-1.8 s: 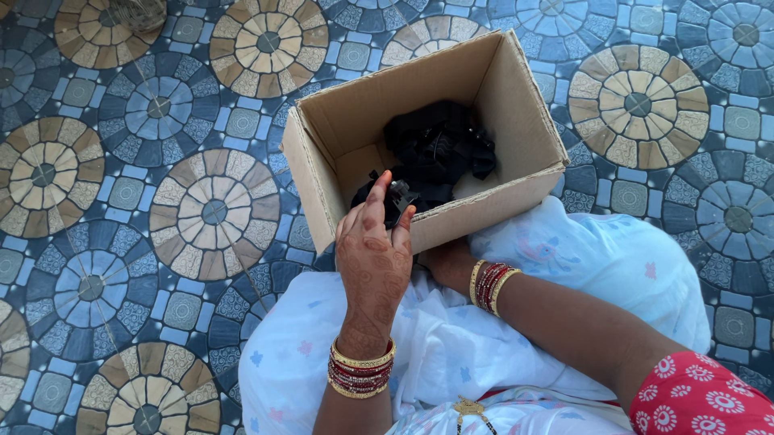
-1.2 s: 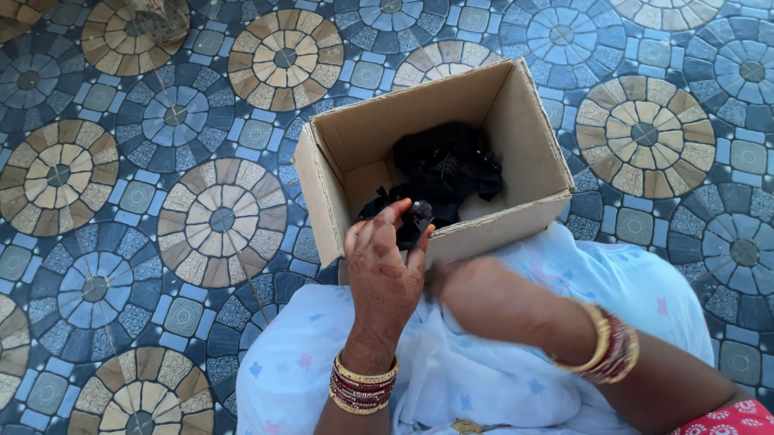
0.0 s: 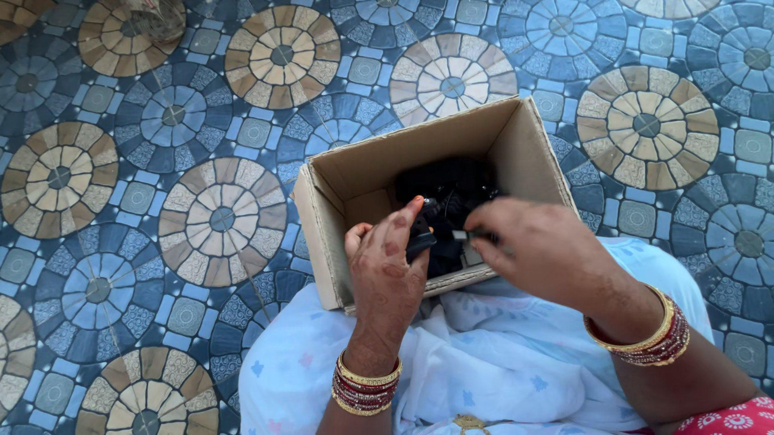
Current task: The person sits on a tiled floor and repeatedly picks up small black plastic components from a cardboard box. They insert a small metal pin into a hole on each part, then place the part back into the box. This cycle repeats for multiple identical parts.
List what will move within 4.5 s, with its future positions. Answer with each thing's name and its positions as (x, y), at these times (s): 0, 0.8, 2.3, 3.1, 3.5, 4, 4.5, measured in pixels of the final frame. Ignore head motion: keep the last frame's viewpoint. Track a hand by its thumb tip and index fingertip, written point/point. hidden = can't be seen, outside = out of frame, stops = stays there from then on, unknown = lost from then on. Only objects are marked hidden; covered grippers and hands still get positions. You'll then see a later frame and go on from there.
black thumb screw with metal pin: (484, 236) (457, 205) (450, 222) (443, 219) (446, 220) (440, 214) (454, 224)
left hand: (428, 245)/(420, 198) (456, 243)/(420, 196) (426, 244)/(396, 194) (421, 237)/(399, 195) (422, 238)/(400, 197) (415, 235)/(392, 194) (441, 241)/(416, 201)
right hand: (478, 249)/(474, 234) (446, 208)/(449, 198) (467, 209)/(461, 207) (464, 215)/(458, 221) (469, 222)/(465, 201) (472, 217)/(467, 213) (463, 224)/(459, 211)

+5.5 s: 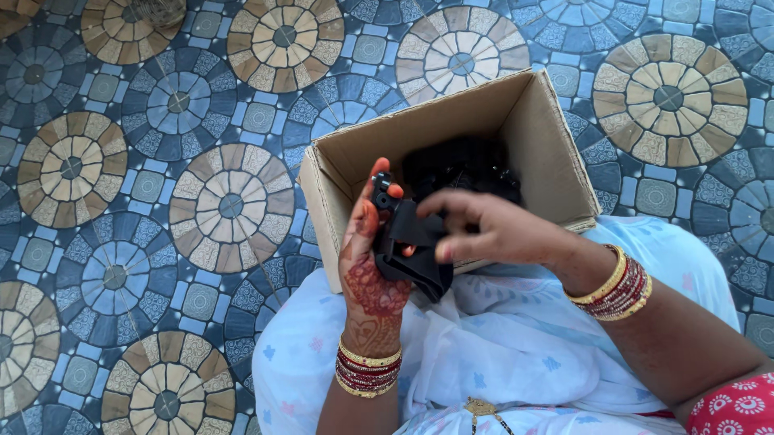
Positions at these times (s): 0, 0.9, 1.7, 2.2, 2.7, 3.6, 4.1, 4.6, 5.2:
black strap with plastic camera mount: (409, 242) (405, 230) (446, 181) (397, 224) (435, 255) (434, 263) (426, 250) (430, 246) (423, 242)
black thumb screw with metal pin: hidden hidden (581, 164) (487, 178) (483, 183) (445, 251) (442, 232) (445, 232) (435, 223)
left hand: (363, 206)/(379, 164) (309, 206)/(300, 185) (324, 204)/(312, 179) (390, 210)/(363, 168) (399, 234)/(427, 183) (424, 235)/(443, 208) (403, 225)/(408, 193) (405, 214)/(421, 189) (396, 211)/(406, 187)
right hand: (437, 252)/(424, 224) (485, 182)/(476, 203) (555, 106)/(550, 120) (474, 153)/(475, 153) (497, 189)/(485, 174) (456, 265)/(455, 254) (465, 235)/(462, 212) (465, 221)/(464, 232) (448, 234)/(454, 228)

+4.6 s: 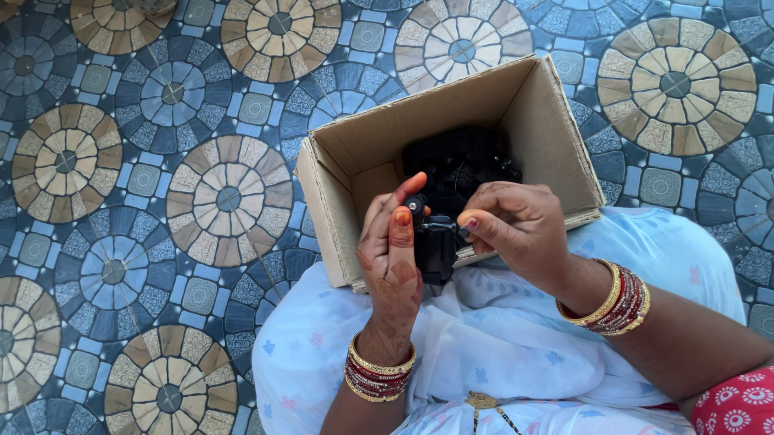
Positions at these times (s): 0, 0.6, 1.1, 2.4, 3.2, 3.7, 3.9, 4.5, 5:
black thumb screw with metal pin: (446, 226) (435, 218) (427, 220) (429, 214) (429, 213) (424, 216) (427, 216) (442, 227) (433, 221)
left hand: (403, 209)/(420, 182) (394, 207)/(405, 181) (377, 214)/(397, 192) (383, 213)/(395, 193) (380, 211)/(393, 190) (377, 210)/(393, 190) (373, 202)/(397, 189) (377, 195)/(409, 196) (389, 201)/(394, 198)
right hand: (467, 215)/(466, 225) (449, 229)/(455, 222) (450, 229)/(448, 211) (450, 210)/(445, 196) (463, 200)/(450, 196) (456, 225)/(443, 223) (459, 221)/(449, 202) (446, 273)/(460, 221) (460, 220)/(461, 211)

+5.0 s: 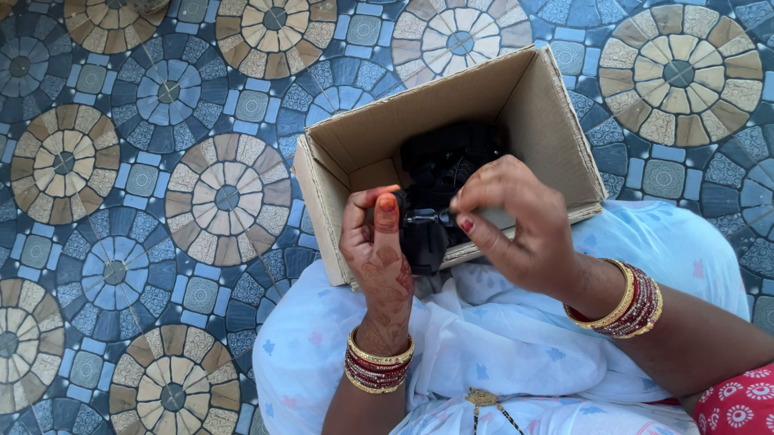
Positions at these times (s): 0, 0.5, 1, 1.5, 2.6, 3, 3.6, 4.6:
black thumb screw with metal pin: (433, 219) (434, 213) (428, 218) (446, 205) (444, 204) (439, 200) (444, 205) (447, 209)
left hand: (388, 198)/(393, 195) (397, 201)/(393, 195) (400, 208)/(396, 205) (429, 223)/(417, 177) (421, 223)/(404, 173) (414, 221)/(399, 171) (423, 225)/(407, 175) (428, 224)/(412, 175)
right hand: (460, 216)/(461, 208) (460, 200)/(452, 190) (449, 222)/(447, 209) (469, 185)/(456, 194) (487, 187)/(482, 182) (470, 214)/(468, 196) (474, 210)/(470, 187) (465, 213)/(465, 195)

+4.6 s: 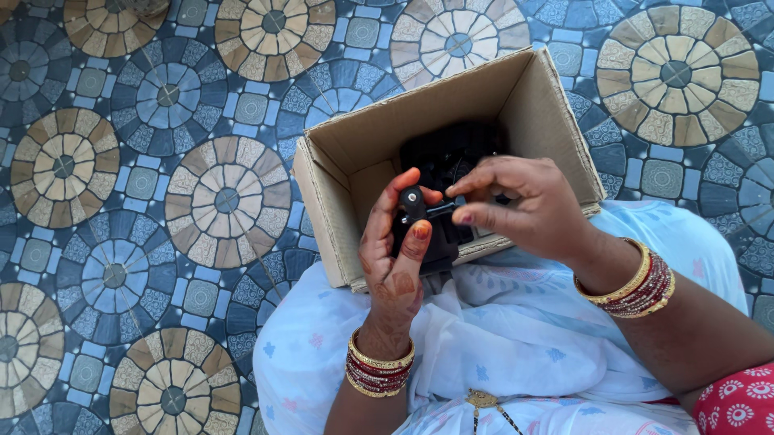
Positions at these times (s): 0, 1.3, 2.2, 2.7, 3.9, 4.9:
black strap with plastic camera mount: (429, 233) (452, 236) (455, 251) (471, 246) (460, 219) (452, 228)
black thumb screw with metal pin: (445, 208) (469, 211) (477, 233) (477, 227) (464, 209) (465, 218)
left hand: (426, 223)/(411, 175) (442, 205)/(463, 202) (449, 217)/(474, 226) (471, 224)/(474, 219) (465, 227)/(446, 195) (480, 235)/(453, 171)
right hand: (463, 212)/(463, 194) (454, 219)/(477, 201) (458, 268)/(486, 222) (482, 212)/(494, 218) (469, 232)/(458, 193) (475, 235)/(453, 207)

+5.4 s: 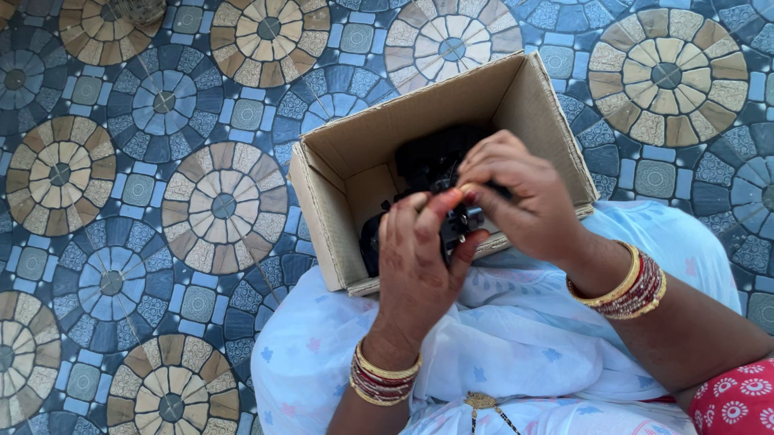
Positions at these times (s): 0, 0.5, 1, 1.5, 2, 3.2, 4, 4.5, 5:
black strap with plastic camera mount: (455, 227) (442, 225) (442, 227) (459, 241) (448, 258) (438, 255) (446, 277) (447, 278) (444, 270)
black thumb screw with metal pin: (473, 216) (459, 210) (454, 221) (480, 227) (487, 245) (474, 244) (485, 266) (485, 264) (480, 253)
left hand: (486, 233)/(449, 190) (465, 226)/(437, 198) (462, 236)/(439, 208) (437, 226)/(445, 208) (402, 215)/(458, 206) (391, 214)/(433, 220) (410, 211)/(478, 241) (411, 208)/(477, 214) (404, 208)/(444, 223)
right hand: (462, 201)/(461, 192) (476, 216)/(461, 200) (466, 233)/(464, 210) (486, 215)/(464, 195) (478, 235)/(454, 203) (475, 233)/(464, 179) (490, 244)/(461, 207) (487, 235)/(486, 206) (471, 244)/(484, 206)

